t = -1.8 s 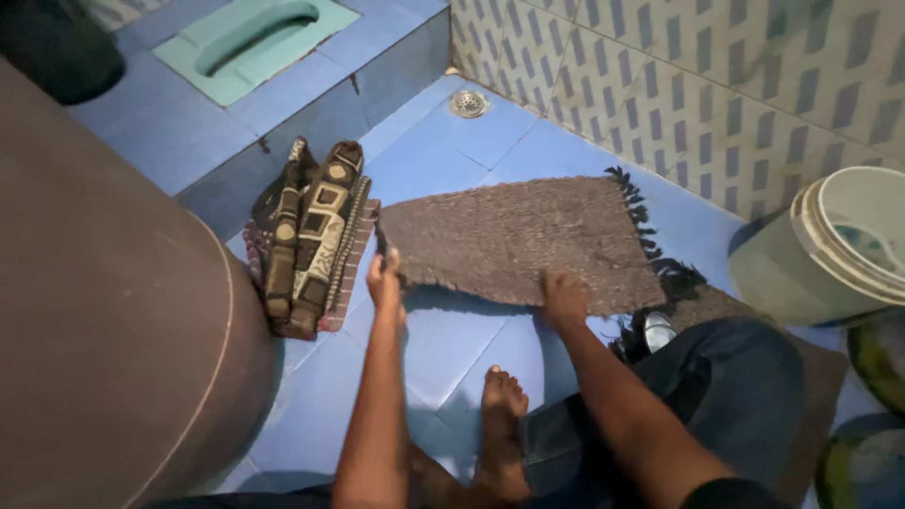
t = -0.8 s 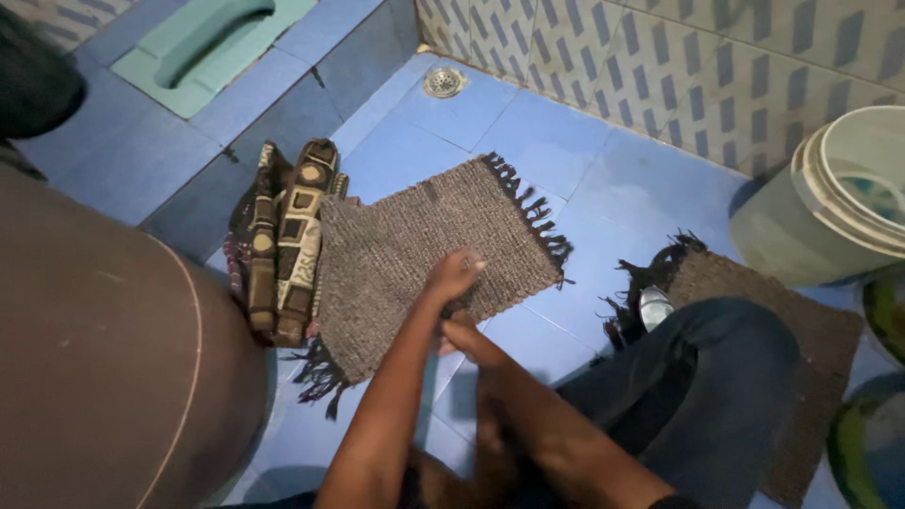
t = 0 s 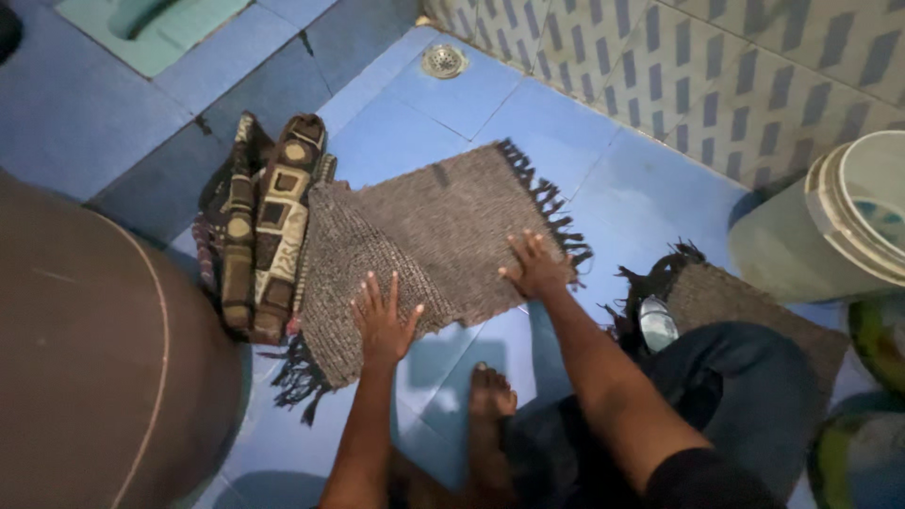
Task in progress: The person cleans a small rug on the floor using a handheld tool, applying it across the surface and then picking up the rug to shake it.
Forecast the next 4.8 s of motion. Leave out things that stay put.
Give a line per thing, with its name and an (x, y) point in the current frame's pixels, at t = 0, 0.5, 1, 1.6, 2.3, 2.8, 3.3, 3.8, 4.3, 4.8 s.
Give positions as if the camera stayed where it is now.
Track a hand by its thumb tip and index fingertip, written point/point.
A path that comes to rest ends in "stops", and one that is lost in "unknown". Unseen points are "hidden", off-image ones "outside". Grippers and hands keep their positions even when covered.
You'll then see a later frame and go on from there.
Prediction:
brown woven rug with black fringe: (424, 254) (456, 251) (468, 252) (468, 250) (448, 261) (457, 248) stops
small white and blue scrub brush: (658, 325) (658, 325) (658, 325) (658, 325) (658, 325) (639, 331) (432, 301) (397, 318) (394, 326) (357, 350)
left hand: (423, 309)/(393, 276) (440, 326)/(415, 288) (344, 291)/(328, 304) (333, 294)/(304, 264) (571, 317)/(572, 276) (526, 310)/(520, 271) (392, 329)/(373, 304) (363, 337)/(342, 315) (360, 340)/(346, 319) (365, 346)/(346, 320)
right hand: (502, 272)/(513, 239) (491, 286)/(498, 253) (499, 283)/(514, 247) (499, 286)/(515, 249) (619, 289)/(662, 276) (606, 295)/(638, 280) (425, 309)/(429, 274) (406, 335)/(402, 297) (398, 335)/(398, 303) (369, 359)/(363, 328)

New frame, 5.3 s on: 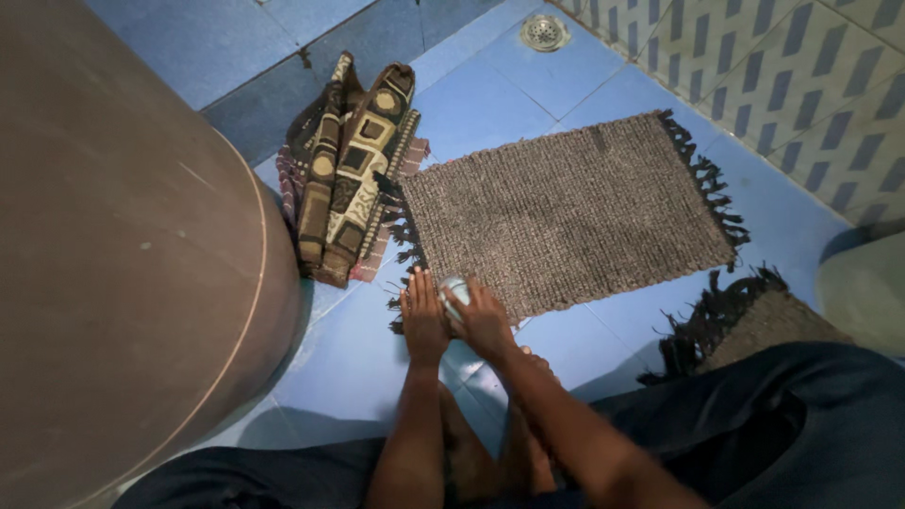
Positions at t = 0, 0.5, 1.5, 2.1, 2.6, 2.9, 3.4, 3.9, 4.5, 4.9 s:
small white and blue scrub brush: (457, 300) (474, 283) (434, 268) (484, 243) (426, 240) (445, 228) (429, 222) (451, 193) (436, 174) (467, 156)
left hand: (441, 299)/(425, 273) (439, 295)/(424, 271) (447, 299)/(431, 273) (468, 309)/(430, 271) (470, 315)/(424, 272) (463, 297)/(414, 260) (463, 319)/(418, 252) stops
right hand: (459, 310)/(457, 282) (460, 298)/(465, 270) (434, 278)/(440, 250) (462, 245)/(480, 225) (434, 249)/(438, 220) (438, 243)/(449, 217) (433, 227)/(444, 208) (436, 208)/(452, 184) (423, 201)/(429, 176) (443, 169)/(456, 154)

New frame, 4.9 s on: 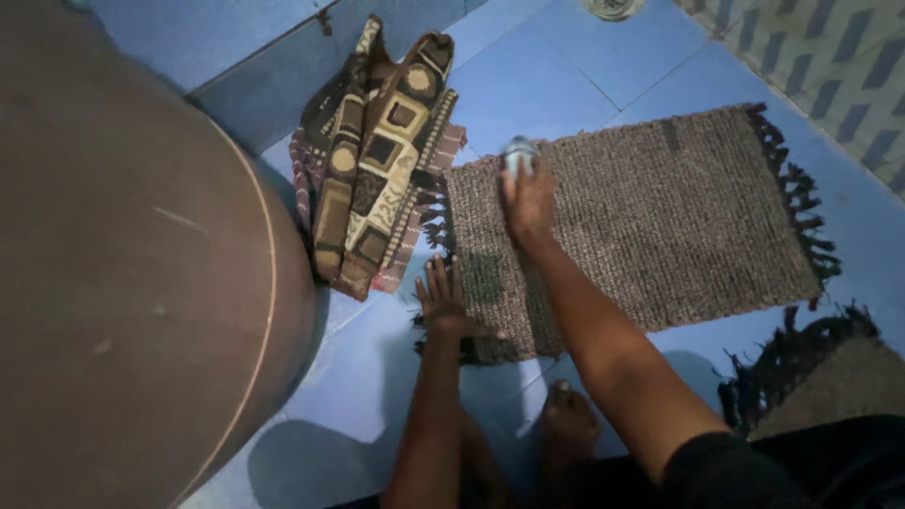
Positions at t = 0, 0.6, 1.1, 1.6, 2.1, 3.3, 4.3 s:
small white and blue scrub brush: (519, 161) (544, 162) (534, 184) (556, 217) (573, 236) (590, 278) (567, 302)
left hand: (498, 336)/(450, 257) (501, 337)/(451, 256) (499, 337)/(450, 258) (504, 335)/(453, 255) (505, 320)/(456, 258) (528, 345)/(497, 270) (529, 346)/(496, 270)
right hand: (486, 170)/(501, 150) (521, 186)/(532, 164) (536, 191)/(547, 180) (550, 242)/(554, 218) (563, 256)/(570, 233) (570, 300)/(581, 276) (564, 324)/(569, 299)

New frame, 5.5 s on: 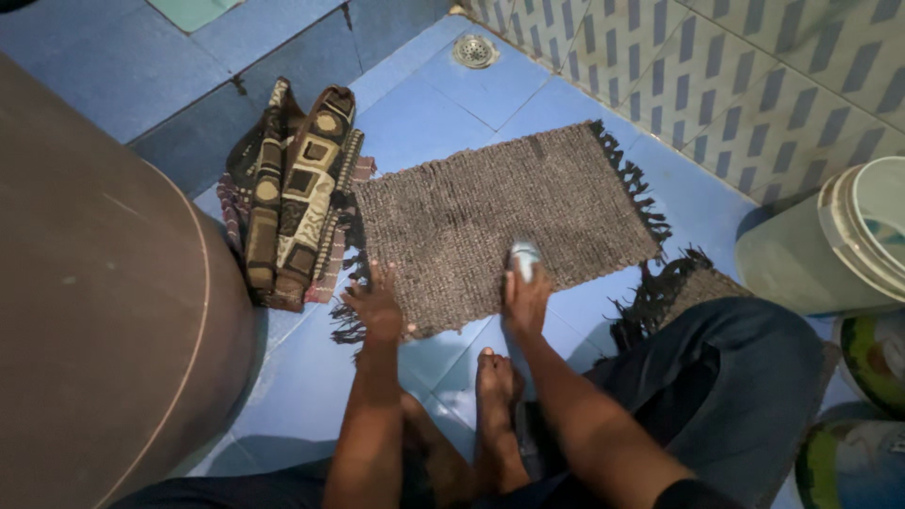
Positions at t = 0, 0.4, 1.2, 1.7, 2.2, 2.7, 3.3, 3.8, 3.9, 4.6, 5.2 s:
small white and blue scrub brush: (525, 262) (470, 280) (467, 276) (458, 275) (467, 273) (472, 256) (499, 228) (479, 224) (488, 215) stops
left hand: (407, 320)/(390, 263) (375, 302)/(364, 267) (463, 320)/(413, 263) (463, 318)/(413, 264) (461, 317)/(412, 263) (462, 317)/(412, 264) (462, 317)/(411, 263) (461, 313)/(410, 261) (463, 312)/(411, 259) (458, 308)/(406, 255) (461, 303)/(410, 252)
right hand: (502, 279)/(508, 261) (467, 301)/(466, 277) (471, 294)/(470, 270) (465, 294)/(462, 275) (468, 293)/(469, 272) (471, 280)/(468, 260) (482, 250)/(483, 230) (468, 246)/(474, 228) (475, 237)/(483, 217) (485, 243)/(485, 219) (487, 241)/(492, 217)

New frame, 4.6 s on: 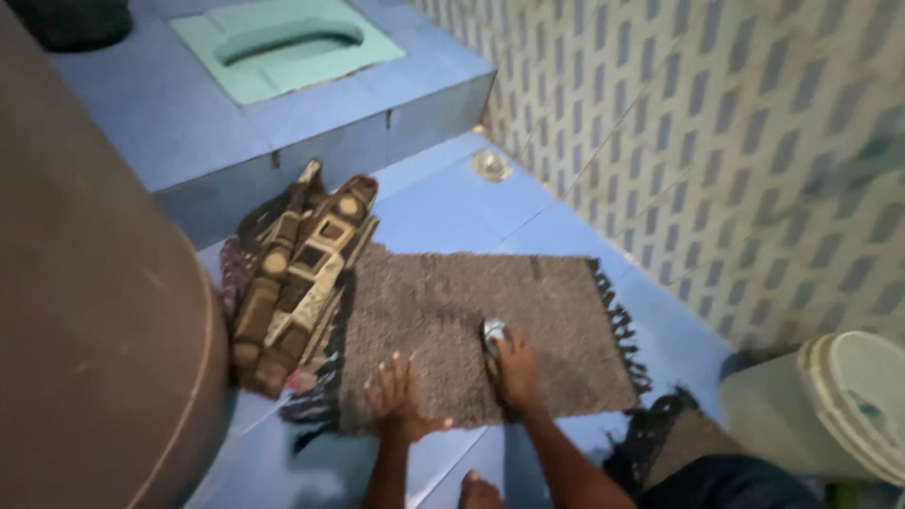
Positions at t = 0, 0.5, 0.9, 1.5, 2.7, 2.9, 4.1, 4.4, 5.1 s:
small white and blue scrub brush: (495, 336) (500, 333) (479, 338) (484, 344) (483, 327) (502, 327) (465, 277) (482, 265) (578, 257)
right hand: (489, 361)/(493, 337) (491, 359)/(499, 335) (474, 367)/(479, 342) (479, 369)/(482, 345) (471, 348)/(479, 327) (477, 339)/(486, 327) (459, 299)/(467, 278) (468, 286)/(474, 266) (575, 281)/(577, 253)

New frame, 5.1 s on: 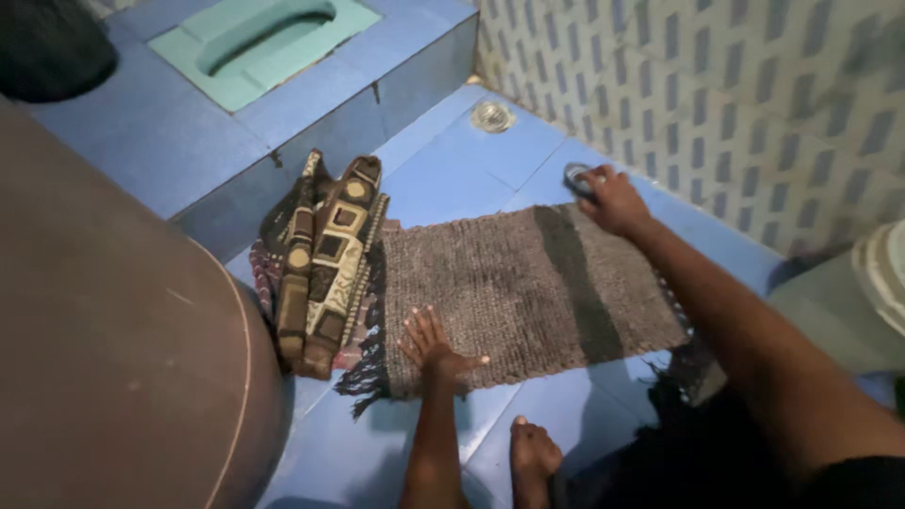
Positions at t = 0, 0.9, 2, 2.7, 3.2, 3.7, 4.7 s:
small white and blue scrub brush: (583, 181) (538, 333) (532, 333) (571, 315) (538, 312) (567, 288) (530, 293)
left hand: (488, 362)/(428, 307) (509, 369)/(494, 338) (505, 357)/(491, 329) (501, 357)/(485, 326) (501, 357)/(483, 327) (510, 363)/(480, 328) (491, 378)/(446, 318)
right hand: (584, 206)/(582, 176) (535, 358)/(538, 332) (519, 355)/(528, 317) (552, 328)/(562, 297) (540, 323)/(540, 297) (554, 299)/(558, 275) (532, 301)/(529, 275)

